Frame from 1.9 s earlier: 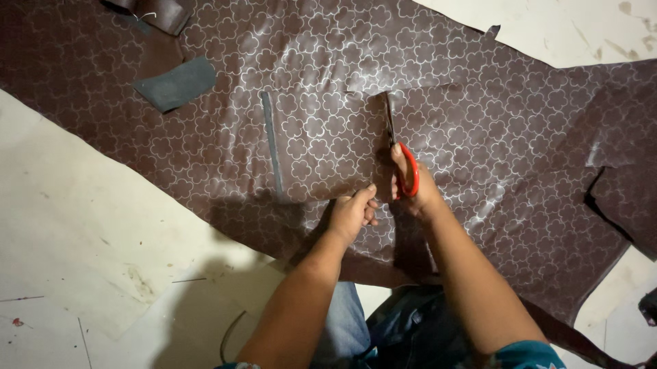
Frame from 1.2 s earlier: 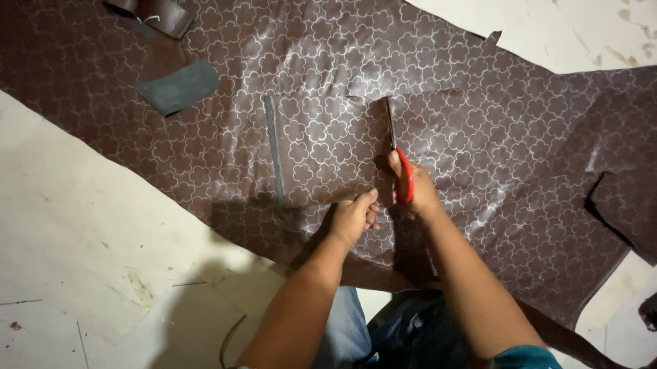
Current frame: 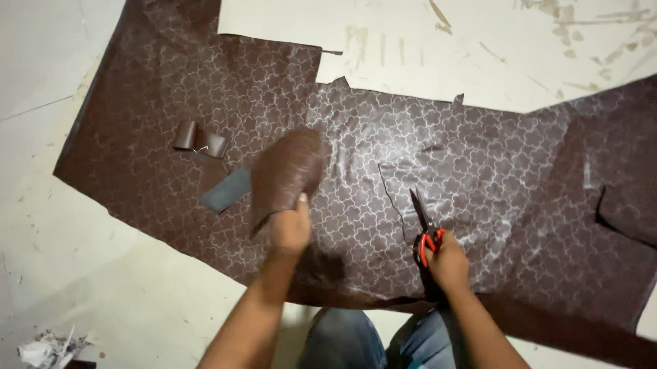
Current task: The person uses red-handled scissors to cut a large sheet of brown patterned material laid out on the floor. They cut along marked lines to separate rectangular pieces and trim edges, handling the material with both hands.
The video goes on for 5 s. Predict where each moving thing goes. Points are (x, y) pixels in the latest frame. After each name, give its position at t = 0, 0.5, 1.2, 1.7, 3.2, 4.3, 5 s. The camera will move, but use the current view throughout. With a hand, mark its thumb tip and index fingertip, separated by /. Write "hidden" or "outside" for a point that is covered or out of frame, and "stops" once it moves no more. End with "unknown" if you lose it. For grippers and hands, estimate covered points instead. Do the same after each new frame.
red-handled scissors: (425, 228) (430, 220) (428, 230) (438, 229) (394, 231) (397, 232) (391, 223)
long brown patterned strip: (524, 174) (524, 174) (543, 173) (477, 158) (462, 160) (460, 158) (455, 157)
brown patterned piece with grey edge: (287, 174) (224, 183) stops
left hand: (303, 196)/(297, 219) (351, 223)/(356, 224) (352, 210)/(348, 213) (351, 198)/(356, 209) (368, 202)/(369, 205) stops
right hand: (420, 245)/(437, 239) (421, 236)/(439, 230) (422, 243)/(434, 234) (418, 246)/(447, 240) (393, 234)/(387, 249) (394, 236)/(393, 249) (385, 226)/(382, 239)

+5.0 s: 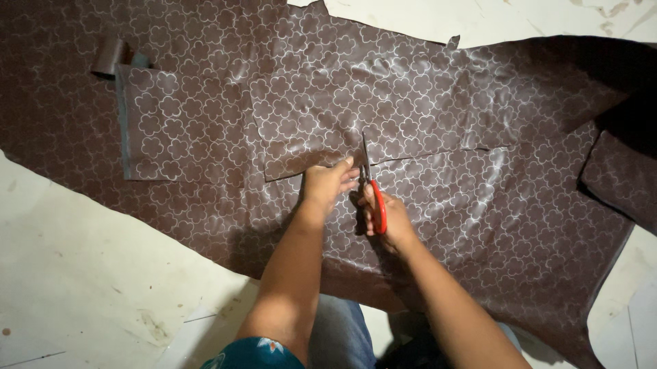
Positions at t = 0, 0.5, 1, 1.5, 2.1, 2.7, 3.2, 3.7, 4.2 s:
red-handled scissors: (373, 184) (372, 172) (369, 164) (371, 154) (369, 146) (368, 139) (362, 127) (361, 122) (363, 115)
right hand: (367, 187)/(361, 203) (369, 176)/(366, 193) (367, 168)/(368, 185) (367, 159)/(369, 176) (363, 150)/(369, 171) (365, 143)/(371, 164) (357, 130)/(359, 151) (357, 125)/(358, 148) (359, 119)/(357, 142)

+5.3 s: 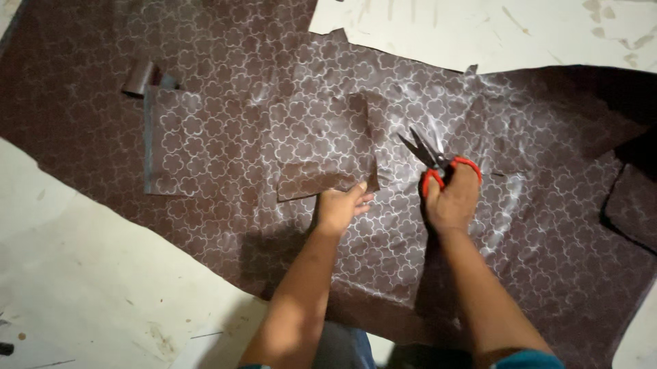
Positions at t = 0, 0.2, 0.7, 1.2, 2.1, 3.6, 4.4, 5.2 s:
red-handled scissors: (439, 166) (439, 162) (437, 161) (436, 160) (438, 163) (382, 217) (380, 201) (383, 202)
long brown patterned strip: (513, 128) (513, 128) (513, 128) (513, 128) (473, 120) (485, 121) stops
brown patterned rectangular piece: (322, 147) (324, 148) (241, 72) (220, 131) stops
left hand: (362, 184)/(364, 194) (363, 183)/(366, 190) (246, 112)/(245, 95) (232, 187)/(230, 189) (296, 165)/(282, 161) (349, 158)/(356, 176) stops
right hand: (435, 178)/(455, 162) (433, 177)/(456, 160) (431, 174)/(452, 159) (432, 175)/(454, 160) (428, 177)/(453, 159) (385, 221)/(365, 231) (383, 203)/(364, 214) (383, 204)/(365, 217)

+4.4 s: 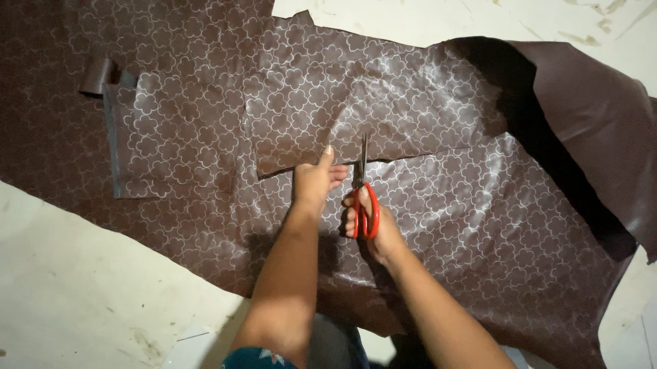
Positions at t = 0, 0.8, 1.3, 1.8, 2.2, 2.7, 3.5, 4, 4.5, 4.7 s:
red-handled scissors: (361, 189) (365, 189) (364, 189) (374, 189) (381, 187) (378, 189) (375, 176) (367, 179) (371, 163) (374, 163)
left hand: (329, 148)/(340, 168) (331, 148)/(342, 169) (332, 149)/(341, 170) (332, 149)/(343, 171) (336, 151)/(343, 170) (339, 153)/(343, 173) stops
right hand: (364, 190)/(346, 203) (365, 191)/(348, 206) (366, 190)/(348, 205) (379, 192)/(363, 209) (384, 190)/(375, 207) (379, 193)/(370, 209) (382, 176)/(367, 197) (368, 184)/(357, 199) (375, 165)/(366, 184) (379, 165)/(373, 184)

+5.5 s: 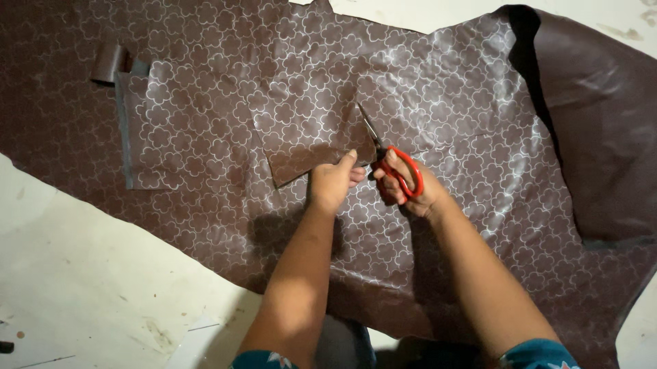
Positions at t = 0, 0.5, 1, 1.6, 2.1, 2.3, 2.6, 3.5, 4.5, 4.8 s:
red-handled scissors: (384, 151) (378, 153) (377, 145) (374, 140) (376, 129) (378, 123) (379, 120) (371, 121) (367, 126) (369, 116)
left hand: (353, 153)/(359, 170) (354, 153)/(360, 170) (355, 155)/(359, 177) (354, 155)/(358, 171) (355, 156)/(359, 174) (355, 156)/(360, 170) (355, 157)/(359, 176) (357, 159)/(360, 180) (359, 165)/(366, 181) (360, 177)/(364, 192)
right hand: (392, 151)/(380, 175) (379, 158)/(368, 177) (377, 149)/(372, 169) (372, 145)/(371, 163) (376, 138)/(377, 152) (376, 129)/(380, 148) (381, 125)/(383, 144) (369, 126)/(375, 149) (363, 131)/(368, 152) (370, 123)/(366, 136)

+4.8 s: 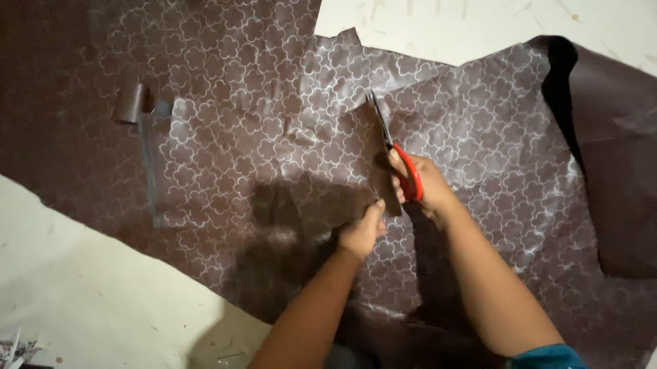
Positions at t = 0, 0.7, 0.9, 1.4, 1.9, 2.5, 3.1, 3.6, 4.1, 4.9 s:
red-handled scissors: (392, 148) (389, 160) (389, 155) (462, 191) (462, 191) (468, 192) (475, 191) (543, 204) (525, 204) outside
long brown patterned strip: (513, 115) (515, 118) (519, 117) (552, 134) (552, 134) (559, 126) (493, 168) (471, 149) (475, 163) (530, 166)
brown patterned rectangular piece: hidden (335, 187) (326, 173) (291, 163) (249, 169) stops
left hand: (380, 202)/(383, 215) (379, 217)/(385, 229) (375, 199)/(383, 223) (268, 186)/(270, 175) (285, 189)/(298, 192) (403, 169)/(388, 172) (335, 188)/(304, 168) (341, 187)/(329, 168) (342, 189)/(329, 170) (339, 193)/(328, 172)
right hand: (393, 155)/(388, 167) (390, 169)/(389, 180) (385, 164)/(387, 177) (461, 207)/(476, 195) (459, 205)/(478, 193) (462, 208)/(487, 194) (467, 205)/(490, 190) (531, 215)/(558, 208) (534, 218)/(547, 212) outside

